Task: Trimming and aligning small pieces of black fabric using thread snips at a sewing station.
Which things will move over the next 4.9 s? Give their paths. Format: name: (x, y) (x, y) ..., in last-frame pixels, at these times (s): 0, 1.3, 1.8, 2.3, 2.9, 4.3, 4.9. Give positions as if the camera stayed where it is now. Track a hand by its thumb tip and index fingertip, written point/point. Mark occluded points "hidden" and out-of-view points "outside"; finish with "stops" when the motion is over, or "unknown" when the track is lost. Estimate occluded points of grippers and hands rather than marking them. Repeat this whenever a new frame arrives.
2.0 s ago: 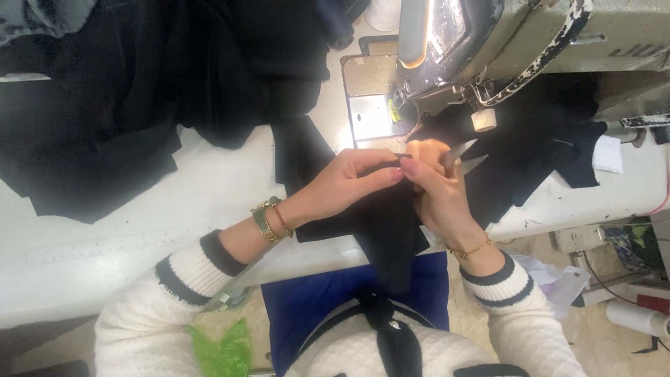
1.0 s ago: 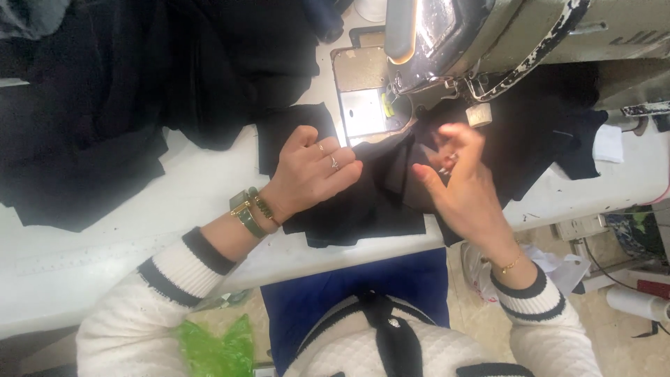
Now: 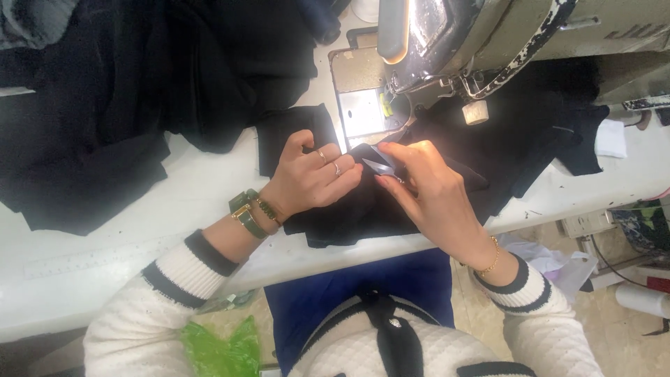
metal thread snips: (396, 171) (405, 185) (408, 191) (459, 177) (388, 164) (389, 161) (386, 165)
left hand: (368, 164)/(351, 169) (368, 175)/(347, 177) (370, 186)/(359, 186) (354, 180)/(338, 177) (351, 139)/(351, 164) stops
right hand: (382, 178)/(383, 152) (367, 169)/(366, 165) (378, 179)/(374, 185) (447, 159)/(441, 160) (369, 170)/(376, 139) (371, 165)/(384, 134) (378, 174)/(372, 144)

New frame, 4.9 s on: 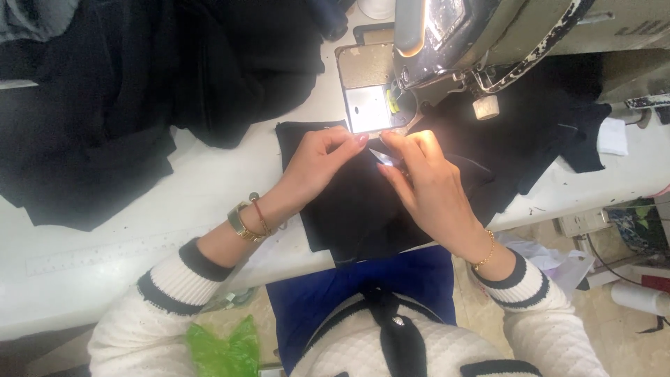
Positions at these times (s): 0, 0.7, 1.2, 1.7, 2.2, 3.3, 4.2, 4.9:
metal thread snips: (396, 160) (409, 165) (428, 167) (444, 164) (427, 168) (409, 180) (428, 176) (423, 161)
left hand: (362, 132)/(363, 160) (360, 133)/(359, 160) (358, 133)/(361, 158) (363, 134)/(366, 157) (365, 135)/(369, 154) (377, 148)/(381, 149) (382, 177)/(386, 176) (379, 130)/(378, 135)
right hand: (387, 169)/(382, 139) (373, 154)/(380, 142) (398, 145)/(401, 141) (420, 133)/(423, 139) (404, 146)/(401, 145) (398, 156)/(391, 166) (412, 168)/(409, 173) (393, 171)/(413, 140)

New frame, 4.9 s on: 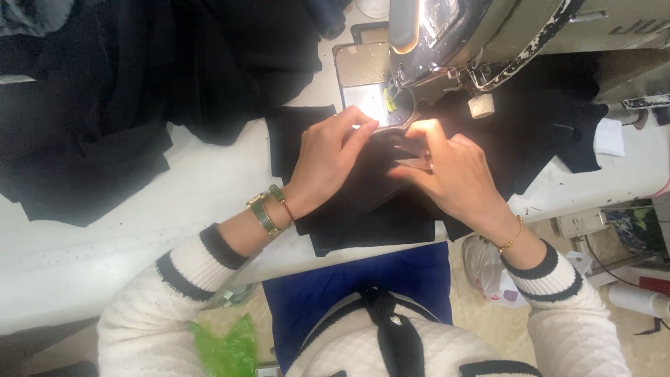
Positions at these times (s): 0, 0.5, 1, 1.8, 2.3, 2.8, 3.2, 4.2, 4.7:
metal thread snips: (419, 158) (391, 140) (406, 143) (427, 157) (417, 151) (411, 146) (429, 162) (434, 174) (444, 168)
small black fabric piece: (364, 195) (364, 196) (366, 196) (374, 196) (369, 181) (371, 180) stops
left hand: (375, 127)/(375, 132) (370, 120)/(368, 133) (380, 140)/(378, 124) (383, 154)/(384, 168) (382, 132)/(387, 142) (383, 140)/(388, 140) (380, 145)/(383, 144) (380, 148)/(377, 167) (379, 148)/(377, 163)
right hand: (389, 169)/(409, 138) (384, 153)/(399, 147) (392, 147)/(393, 134) (417, 138)/(415, 138) (405, 157)/(420, 116) (404, 151)/(408, 125) (399, 151)/(404, 133) (406, 146)/(404, 142) (424, 140)/(423, 140)

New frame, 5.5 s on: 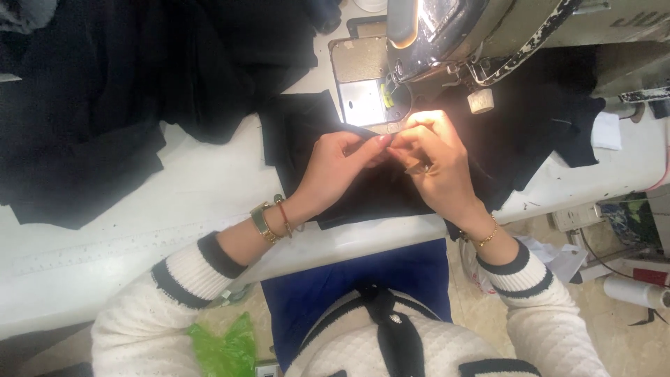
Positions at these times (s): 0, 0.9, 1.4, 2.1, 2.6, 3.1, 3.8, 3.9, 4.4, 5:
metal thread snips: (422, 168) (431, 178) (447, 164) (411, 152) (410, 152) (427, 162) (426, 159) (421, 159) (412, 189) (422, 203)
small black fabric piece: (368, 186) (356, 171) (367, 182) (360, 186) (363, 187) (362, 188) (361, 187) (361, 188) (359, 195) (317, 200)
left hand: (385, 136)/(386, 150) (345, 119)/(348, 137) (375, 145)/(381, 135) (369, 136)/(379, 145) (370, 137)/(381, 150) (370, 139)/(380, 155) (369, 143)/(380, 157) (370, 147)/(379, 158) (376, 153)/(383, 154) (372, 187)/(376, 179)
right hand: (391, 145)/(391, 144) (401, 159)/(403, 161) (412, 152)/(413, 155) (400, 158)/(406, 135) (398, 159)/(404, 135) (391, 152)/(401, 132) (390, 147)/(402, 137) (389, 144)/(395, 143) (388, 165)/(386, 170) (394, 203)/(395, 212)

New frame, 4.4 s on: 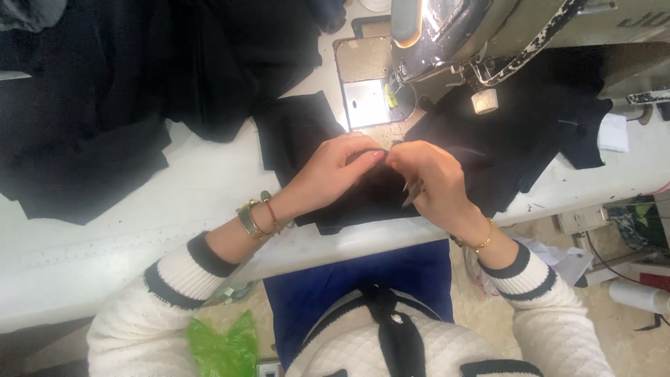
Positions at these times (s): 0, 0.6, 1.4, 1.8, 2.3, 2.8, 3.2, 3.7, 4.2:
metal thread snips: (415, 188) (424, 203) (433, 163) (420, 192) (425, 146) (416, 139) (415, 164) (410, 174) (407, 144)
small black fabric piece: (361, 194) (320, 198) (357, 182) (346, 133) (361, 173) (366, 174) (369, 176) (363, 176) (351, 154)
left hand: (379, 152)/(386, 154) (374, 186)/(379, 178) (360, 139)/(359, 131) (381, 134)/(391, 175) (376, 132)/(385, 135) (382, 136)/(389, 136) (383, 137)/(392, 143) (379, 137)/(385, 144) (357, 109)/(367, 121)
right hand: (391, 164)/(389, 169) (397, 203)/(397, 211) (402, 155)/(403, 148) (403, 163)/(396, 160) (409, 152)/(423, 114) (404, 143)/(419, 108) (390, 144)/(391, 137) (395, 152)/(384, 152) (396, 149)/(410, 129)

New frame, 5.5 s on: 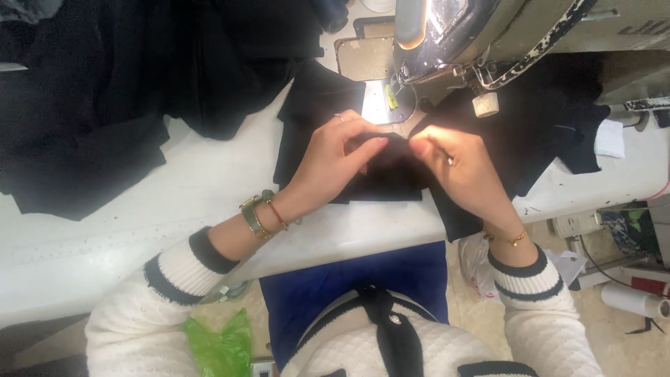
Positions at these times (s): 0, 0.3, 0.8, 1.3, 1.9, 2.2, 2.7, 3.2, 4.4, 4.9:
metal thread snips: (444, 158) (432, 133) (449, 150) (412, 166) (406, 161) (406, 160) (438, 161) (394, 172) (399, 181) (424, 178)
small black fabric piece: (366, 173) (366, 171) (366, 175) (364, 171) (362, 172) (361, 172) (363, 173) (362, 178) (361, 179) (343, 145)
left hand: (384, 143)/(387, 134) (376, 131)/(383, 130) (378, 132)/(387, 136) (379, 131)/(388, 135) (378, 129)/(388, 133) (377, 130)/(390, 133) (377, 128)/(387, 133) (383, 137)/(387, 141) (381, 140)/(385, 141) (325, 92)/(338, 98)
right hand: (411, 137)/(408, 157) (407, 139)/(430, 100) (425, 127)/(427, 145) (404, 148)/(389, 157) (400, 154)/(388, 167) (398, 153)/(387, 164) (410, 139)/(406, 134) (391, 147)/(392, 147) (381, 155)/(379, 160) (397, 170)/(397, 179)

